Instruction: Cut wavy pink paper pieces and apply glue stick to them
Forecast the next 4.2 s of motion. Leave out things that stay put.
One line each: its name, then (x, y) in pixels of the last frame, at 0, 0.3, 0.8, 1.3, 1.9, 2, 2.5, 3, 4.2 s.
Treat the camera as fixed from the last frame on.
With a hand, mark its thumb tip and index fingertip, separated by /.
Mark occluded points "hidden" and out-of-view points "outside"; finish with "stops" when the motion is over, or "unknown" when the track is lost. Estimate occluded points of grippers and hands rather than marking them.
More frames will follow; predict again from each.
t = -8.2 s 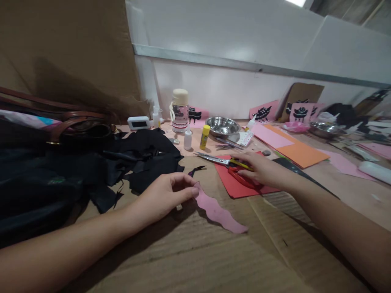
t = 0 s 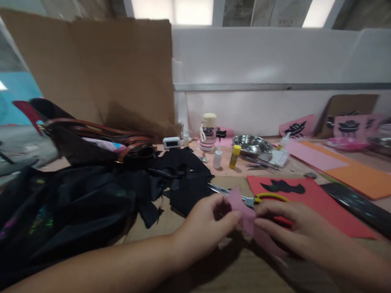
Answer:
wavy pink paper strip: (252, 223) (248, 223) (247, 224) (247, 220) (246, 220) (246, 221) (244, 220) (245, 220) (244, 217)
scissors with red and yellow handles: (255, 203) (255, 203) (255, 203) (255, 203) (255, 203) (255, 203) (254, 205) (253, 203) (277, 206)
left hand: (244, 216)/(244, 214) (244, 215)/(243, 213) (242, 216)/(240, 213) (242, 215)/(242, 209) (243, 213)/(242, 209) (244, 213)/(243, 208) (243, 212)/(243, 208) (241, 212)/(242, 206) (241, 206)/(236, 204)
right hand: (254, 217)/(253, 230) (255, 222)/(259, 237) (251, 220)/(255, 234) (250, 221)/(256, 236) (251, 212)/(255, 227) (253, 206)/(256, 221) (264, 211)/(251, 203) (264, 214)/(248, 202) (255, 230)/(261, 206)

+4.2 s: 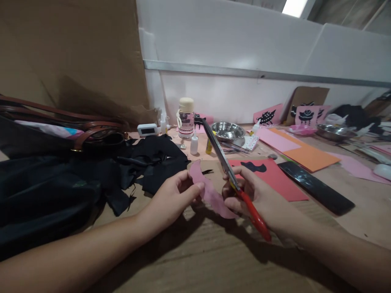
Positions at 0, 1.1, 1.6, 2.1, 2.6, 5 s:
wavy pink paper strip: (210, 194) (216, 208) (217, 231) (217, 218) (206, 191) (210, 199)
scissors with red and yellow handles: (233, 181) (239, 180) (234, 187) (236, 189) (242, 186) (234, 204)
left hand: (208, 185)/(205, 184) (216, 200)/(213, 194) (220, 224)/(218, 231) (220, 215)/(217, 219) (209, 182)/(205, 188) (206, 171)/(202, 179)
right hand: (217, 203)/(226, 184) (222, 201)/(228, 179) (219, 209)/(226, 184) (215, 208)/(227, 189) (235, 204)/(225, 189) (219, 223)/(215, 203)

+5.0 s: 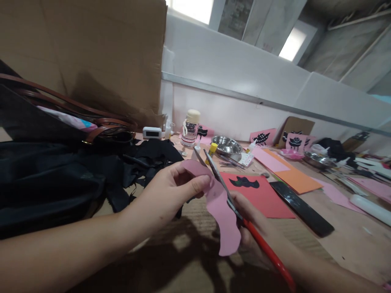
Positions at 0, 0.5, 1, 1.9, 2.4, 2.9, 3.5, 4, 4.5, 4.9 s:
wavy pink paper strip: (218, 203) (218, 204) (218, 204) (219, 205) (221, 205) (215, 200) (220, 212) (214, 213) (216, 213) (212, 231)
scissors with red and yellow handles: (235, 212) (235, 212) (235, 212) (234, 211) (236, 203) (239, 196) (246, 185) (246, 185) (242, 188) (243, 187)
left hand: (215, 178)/(211, 185) (214, 178)/(212, 188) (214, 178)/(211, 187) (214, 180)/(210, 189) (214, 178)/(212, 186) (213, 193)/(205, 195) (218, 210)/(215, 205) (219, 209)/(209, 210) (219, 206)/(209, 212) (214, 221)/(209, 224)

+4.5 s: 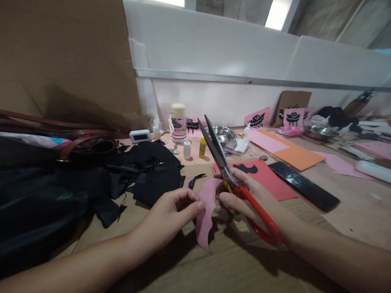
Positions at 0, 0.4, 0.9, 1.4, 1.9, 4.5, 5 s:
wavy pink paper strip: (206, 210) (205, 230) (206, 208) (205, 198) (183, 198) (138, 179) (151, 184)
scissors with red and yellow handles: (230, 179) (234, 178) (228, 180) (251, 168) (236, 187) hidden hidden
left hand: (209, 202)/(201, 210) (207, 218)/(203, 222) (209, 209)/(202, 212) (207, 228)/(223, 210) (212, 211)/(218, 223) (181, 177)/(187, 201) unknown
right hand: (212, 193)/(215, 181) (217, 192)/(217, 179) (214, 201)/(216, 185) (224, 183)/(230, 169) (213, 204)/(214, 189) unknown

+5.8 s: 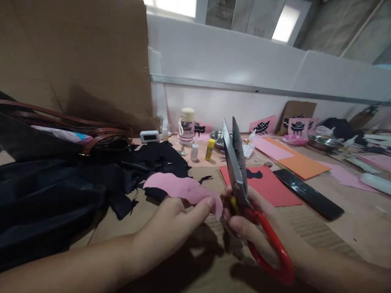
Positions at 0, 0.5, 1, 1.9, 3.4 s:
wavy pink paper strip: (185, 188) (199, 191) (194, 179) (185, 174) (184, 174)
scissors with red and yellow handles: (243, 199) (252, 195) (238, 210) hidden (233, 214)
left hand: (213, 198)/(217, 222) (212, 194)/(213, 213) (206, 179)/(213, 185) (199, 173)/(202, 186) (200, 169)/(206, 192)
right hand: (225, 217)/(222, 204) (225, 213)/(228, 199) (237, 232)/(216, 214) unknown

